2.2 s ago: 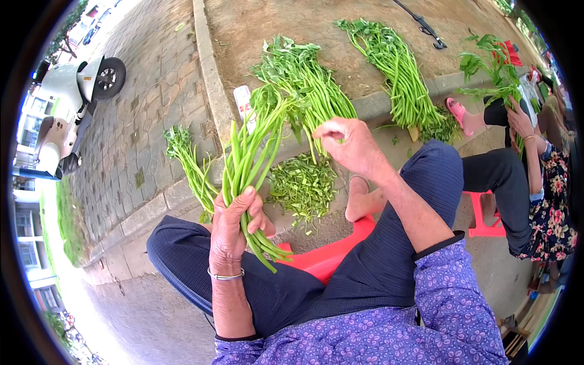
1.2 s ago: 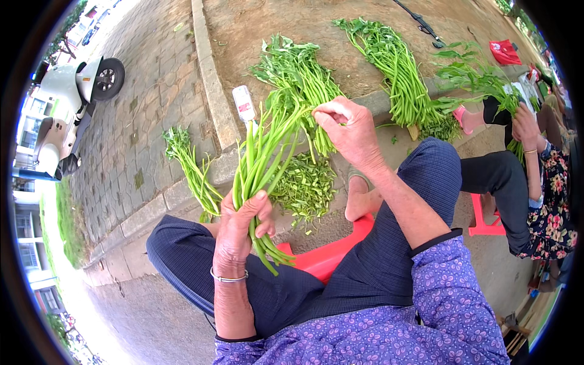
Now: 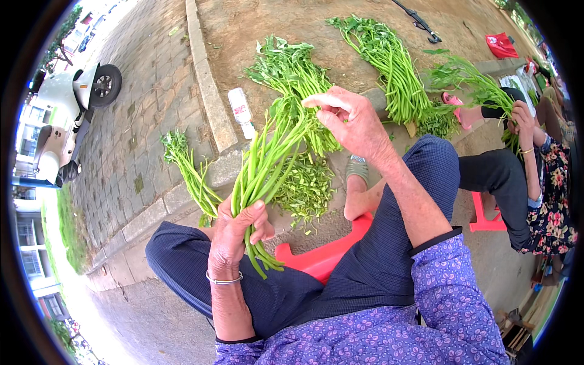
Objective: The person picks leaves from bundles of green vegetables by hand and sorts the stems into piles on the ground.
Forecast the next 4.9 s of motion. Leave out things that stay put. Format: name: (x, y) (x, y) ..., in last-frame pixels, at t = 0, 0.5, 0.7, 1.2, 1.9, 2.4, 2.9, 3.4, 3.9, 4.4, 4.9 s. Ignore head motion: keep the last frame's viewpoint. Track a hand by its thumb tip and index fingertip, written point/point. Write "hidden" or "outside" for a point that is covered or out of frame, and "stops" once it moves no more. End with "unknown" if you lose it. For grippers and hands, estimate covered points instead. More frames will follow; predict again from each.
bunch of green water spinach stems: (260, 173) (259, 175) (259, 174) (258, 174) (258, 174) (257, 174) (258, 174) (242, 170) (247, 173) (251, 172) (252, 172)
left hand: (262, 200)/(264, 196) (259, 201)/(261, 197) (259, 199)/(262, 194) (259, 200)/(261, 194) (258, 199)/(261, 196) (257, 200)/(260, 195) (261, 199)/(263, 195) (243, 196)/(248, 179) (245, 199)/(252, 185) (250, 199)/(257, 193) (252, 199)/(260, 190)
right hand: (324, 116)/(308, 107) (325, 129)/(320, 130) (322, 126)/(321, 127) (318, 124)/(314, 122) (322, 124)/(323, 128) (316, 120)/(307, 118) (316, 123)/(315, 124) (319, 177)/(326, 176) (323, 123)/(316, 116) (312, 128)/(310, 128) (314, 126)/(310, 128)

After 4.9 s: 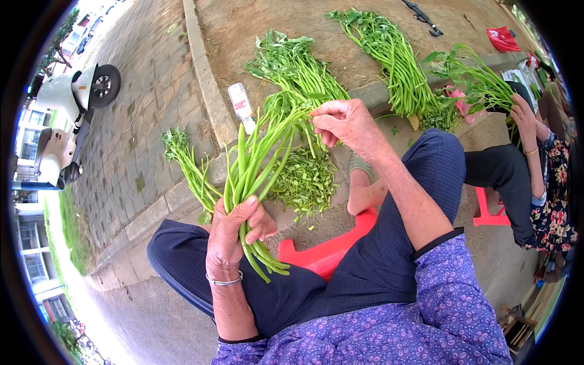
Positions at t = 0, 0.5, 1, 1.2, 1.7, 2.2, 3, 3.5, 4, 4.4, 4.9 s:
bunch of green water spinach stems: (253, 168) (248, 168) (247, 168) (249, 168) (249, 167) (249, 167) (240, 167) (245, 169) (242, 170) (250, 170) (234, 168)
left hand: (253, 195)/(261, 186) (248, 196)/(257, 189) (247, 196)/(254, 177) (248, 196)/(259, 185) (248, 195)/(259, 184) (248, 195)/(257, 192) (240, 195)/(248, 187) (246, 196)/(255, 182) (242, 195)/(252, 186) (248, 198)/(256, 191) (229, 195)/(239, 190)
right hand: (316, 119)/(312, 121) (324, 103)/(325, 113) (318, 118)/(311, 114) (313, 122)/(307, 117) (311, 123)/(305, 117) (314, 118)/(314, 116) (319, 146)/(319, 146) (317, 115)/(304, 108) (308, 123)/(304, 122) (316, 113)/(317, 115) (312, 154)/(316, 158)

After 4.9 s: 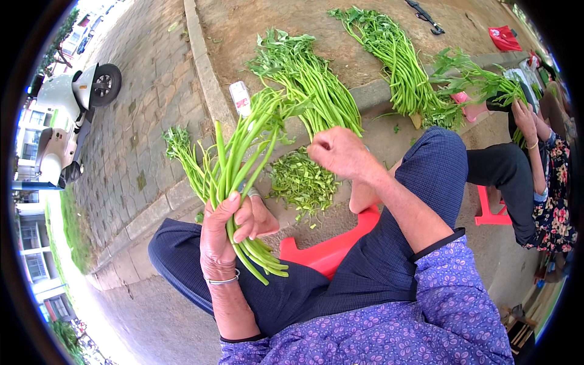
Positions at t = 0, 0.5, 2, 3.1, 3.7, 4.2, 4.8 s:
bunch of green water spinach stems: (236, 164) (220, 163) (232, 164) (228, 164) (237, 165) (252, 167) (254, 168)
left hand: (232, 192)/(241, 187) (210, 191)/(226, 173) (217, 199)/(238, 180) (217, 190)/(232, 169) (226, 189)/(243, 179) (249, 192)/(264, 183) (257, 193)/(263, 187)
right hand: (315, 151)/(319, 155) (314, 153)/(318, 154) (316, 104)/(309, 108) (330, 107)/(328, 117) (308, 117)/(299, 111) (300, 120)/(294, 114) (310, 120)/(311, 119)

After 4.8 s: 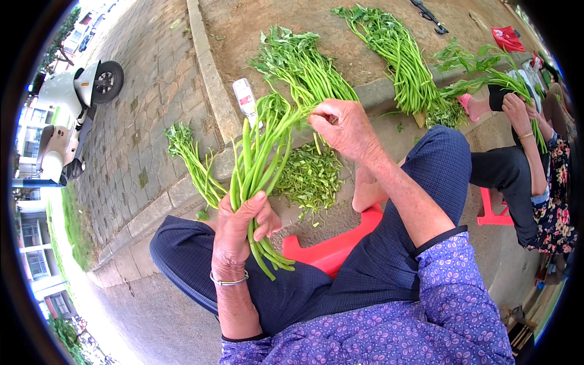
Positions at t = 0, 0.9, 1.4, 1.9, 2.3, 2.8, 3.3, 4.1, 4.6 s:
bunch of green water spinach stems: (258, 166) (308, 155) (304, 153) (314, 162) (323, 164) (306, 163) (286, 163) (234, 169) (252, 157)
left hand: (261, 192)/(268, 185) (287, 210)/(295, 173) (290, 197)/(283, 170) (281, 213)/(295, 177) (286, 211)/(305, 178) (286, 207)/(284, 175) (283, 197)/(277, 175) (241, 173)/(250, 164) (276, 161)/(281, 165)
right hand: (314, 118)/(315, 118) (323, 101)/(316, 90) (361, 83)/(352, 84) (383, 73)/(385, 67) (336, 110)/(340, 92) (352, 107)/(342, 99) (343, 119)/(339, 114) (318, 166)/(319, 158) (287, 212)/(289, 176)

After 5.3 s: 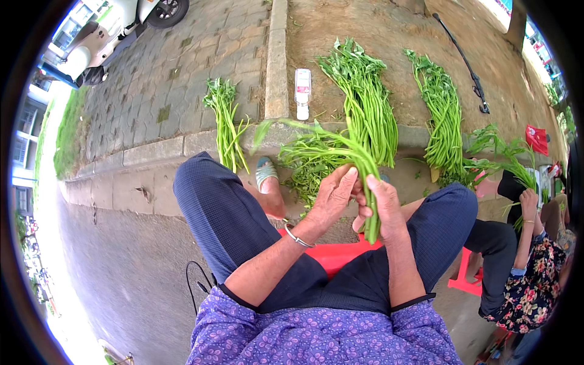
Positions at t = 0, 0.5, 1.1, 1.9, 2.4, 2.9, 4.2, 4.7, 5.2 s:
bunch of green water spinach stems: (351, 153) (364, 153) (360, 160) (363, 150) (364, 149) (366, 149) (343, 156) (345, 155) (340, 168)
left hand: (354, 171)/(360, 173) (330, 168)/(337, 170) (331, 160)/(333, 154) (267, 137)/(270, 137) (318, 155)/(320, 153) (312, 156)/(315, 157) (291, 138)/(289, 132) (293, 144)/(293, 139) (279, 140)/(279, 137)
right hand: (371, 175)/(361, 187) (398, 171)/(377, 180) (388, 182)/(371, 196) (405, 174)/(383, 186) (407, 173)/(387, 184) (407, 173)/(387, 183) (383, 185)/(363, 199) (385, 185)/(364, 200) (372, 194)/(353, 214)

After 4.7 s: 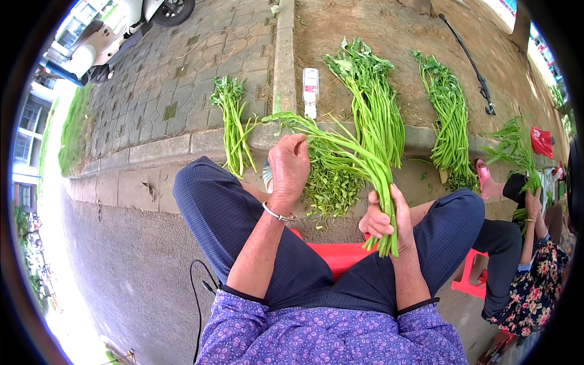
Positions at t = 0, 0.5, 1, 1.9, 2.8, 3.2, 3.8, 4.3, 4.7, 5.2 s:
bunch of green water spinach stems: (354, 155) (349, 168) (347, 173) (382, 107) (387, 110) (390, 117) hidden hidden hidden hidden
left hand: (302, 144)/(302, 138) (288, 139)/(288, 136) (250, 129)/(255, 130) (356, 220)/(348, 218) (373, 237)/(366, 233) (373, 236)/(366, 232) (371, 236)/(366, 233) (374, 237)/(366, 234) (374, 225)/(367, 221) (211, 156)/(214, 155)
right hand: (393, 185)/(372, 200) (380, 194)/(361, 213) (378, 198)/(365, 218) (399, 133)/(400, 135) (390, 128)/(395, 132) (393, 134)/(400, 135) (388, 135)/(396, 127) (382, 135)/(391, 128) (389, 130)/(406, 125) (364, 153)/(359, 143)

